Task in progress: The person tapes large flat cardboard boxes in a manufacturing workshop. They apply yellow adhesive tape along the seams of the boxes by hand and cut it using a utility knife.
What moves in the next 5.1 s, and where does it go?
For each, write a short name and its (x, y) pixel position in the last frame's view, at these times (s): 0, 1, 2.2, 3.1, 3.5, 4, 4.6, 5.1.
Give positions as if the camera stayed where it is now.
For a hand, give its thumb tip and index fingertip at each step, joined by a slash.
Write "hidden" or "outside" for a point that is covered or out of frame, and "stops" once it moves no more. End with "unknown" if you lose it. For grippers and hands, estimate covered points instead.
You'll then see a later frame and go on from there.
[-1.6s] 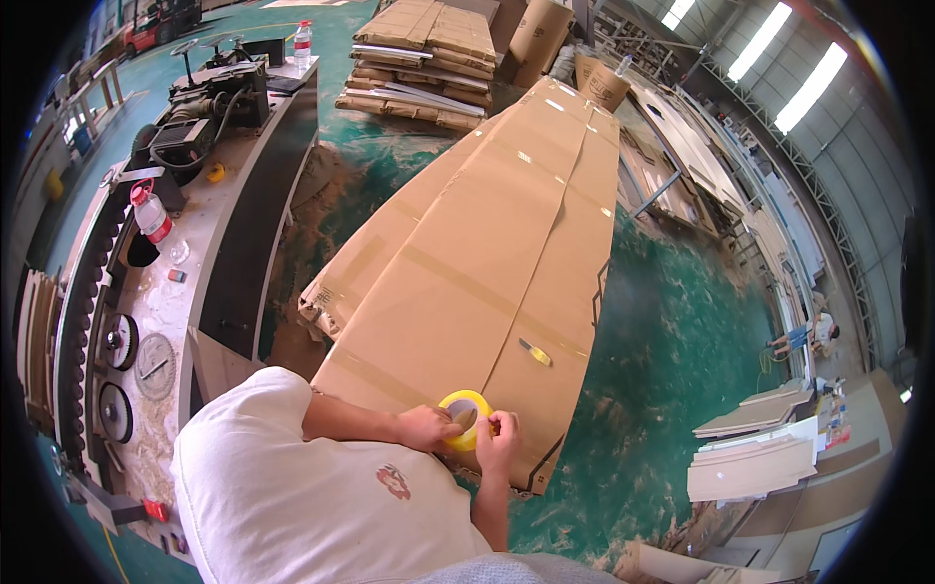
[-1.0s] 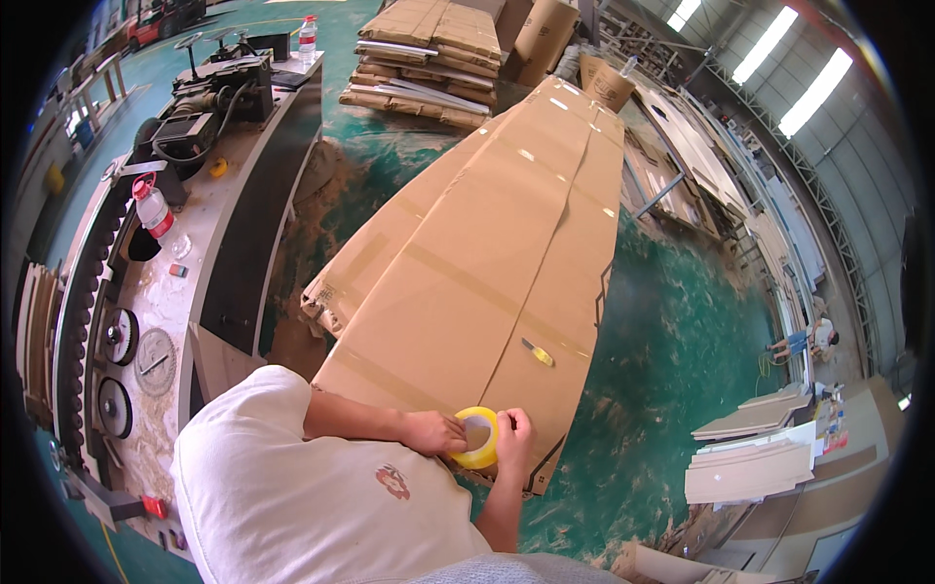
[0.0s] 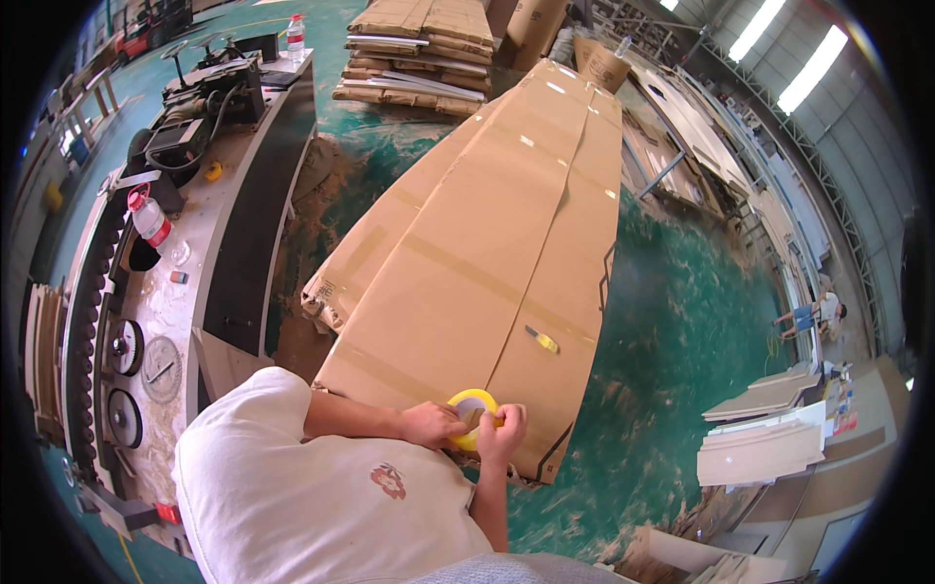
yellow tape roll: (472, 418) (473, 416) (482, 419) (470, 404) (481, 439) (482, 430) (475, 411) (478, 412)
left hand: (452, 448)/(452, 433) (454, 449)/(455, 433) (454, 441)/(467, 436) (453, 432)/(460, 422) (454, 453)/(463, 450) (460, 448)/(468, 445) (472, 452)/(474, 431) (472, 455)/(478, 435)
right hand: (489, 412)/(498, 411) (497, 413)/(500, 415) (515, 419)/(509, 400) (496, 421)/(497, 397) (511, 412)/(499, 405) (505, 407)/(510, 413) (486, 415)/(495, 417) (496, 415)/(507, 411)

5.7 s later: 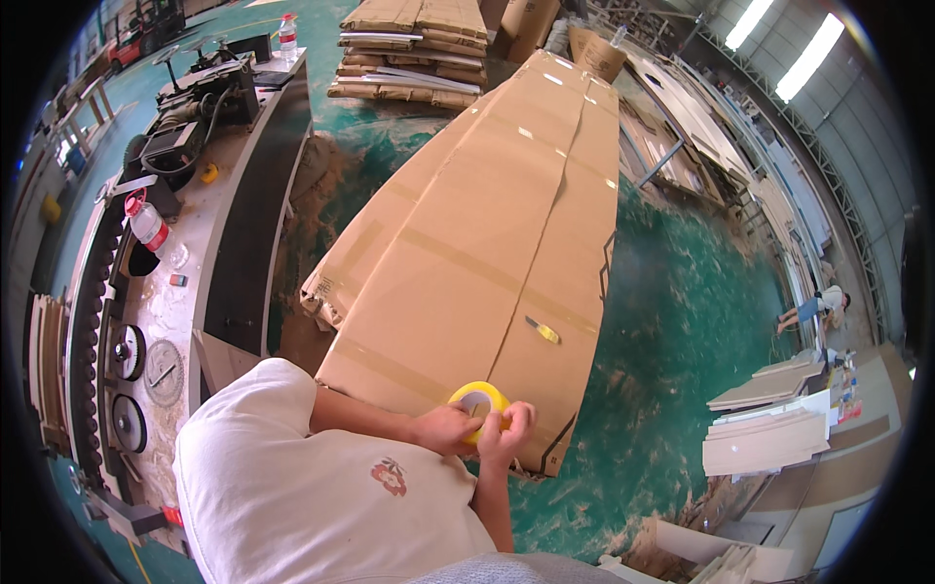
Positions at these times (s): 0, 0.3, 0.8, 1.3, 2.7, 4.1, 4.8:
yellow tape roll: (478, 410) (477, 409) (474, 407) (468, 413) (487, 516) (564, 307) (488, 392)
yellow utility knife: (544, 330) (544, 330) (544, 330) (544, 330) (544, 330) (540, 387) (494, 335)
left hand: (474, 453)/(475, 431) (475, 452)/(475, 430) (474, 447)/(471, 427) (466, 449)/(464, 427) (519, 526)/(529, 508) (569, 350)/(565, 352) (491, 402)/(502, 386)
right hand: (498, 411)/(505, 410) (497, 412)/(504, 410) (498, 407)/(502, 408) (496, 413)/(498, 407) (498, 479)/(490, 476) (548, 381)/(541, 388) (550, 475)/(550, 480)

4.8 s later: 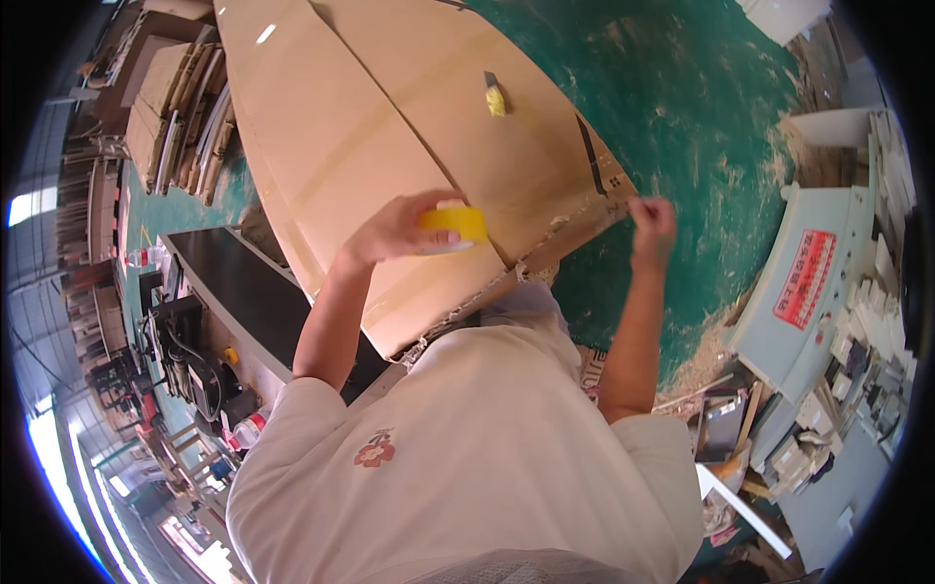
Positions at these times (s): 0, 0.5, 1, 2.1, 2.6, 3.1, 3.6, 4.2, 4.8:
yellow tape roll: (451, 228) (354, 185) (318, 150) (326, 251) (354, 418) (297, 239) (285, 244) (287, 223) (278, 233)
yellow utility knife: (495, 96) (495, 96) (495, 96) (495, 96) (495, 96) (495, 96) (495, 96) (429, 177) (382, 244)
left hand: (459, 236)/(461, 201) (385, 174)/(361, 159) (397, 169)/(384, 160) (360, 236)/(380, 217) (353, 422)/(379, 413) (337, 219)/(327, 202) (332, 224)/(323, 207) (342, 236)/(345, 228) (333, 229)/(339, 224)
right hand: (631, 200)/(639, 203) (441, 295)/(441, 282) (419, 218)/(424, 234) (384, 232)/(394, 230) (464, 326)/(453, 318) (413, 354)/(410, 358) (330, 334)/(336, 335) (398, 156)/(415, 147) (365, 236)/(366, 242)

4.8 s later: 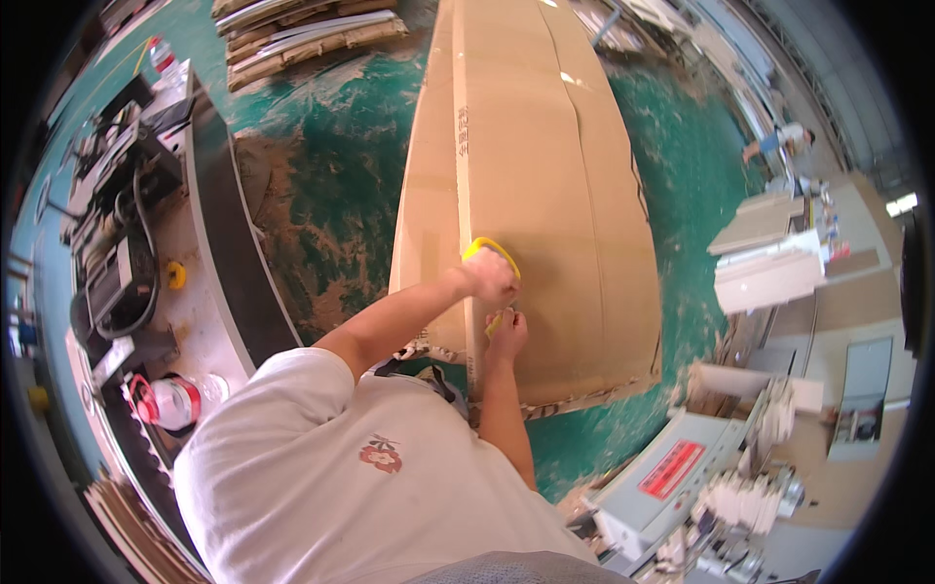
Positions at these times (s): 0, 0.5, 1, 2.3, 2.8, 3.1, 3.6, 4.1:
yellow tape roll: (491, 260) (370, 363) (254, 327) (185, 317) hidden hidden hidden hidden
yellow utility knife: (497, 321) (500, 302) (493, 296) hidden hidden hidden hidden hidden
black marker pen: hidden hidden hidden (164, 120) (219, 67) (259, 39) (328, 0) outside
left hand: (512, 292)/(507, 289) (374, 329)/(378, 324) (267, 328)/(256, 314) (210, 219)/(208, 212) (181, 153)/(175, 150) (215, 109)/(211, 108) (332, 30)/(325, 34) (369, 31)/(372, 29)
right hand: (505, 310)/(497, 314) (502, 293)/(503, 296) (496, 289)/(500, 292) (353, 167)/(353, 170) (297, 91)/(299, 93) (314, 81)/(319, 84) (340, 11)/(343, 12) (504, 10)/(505, 16)

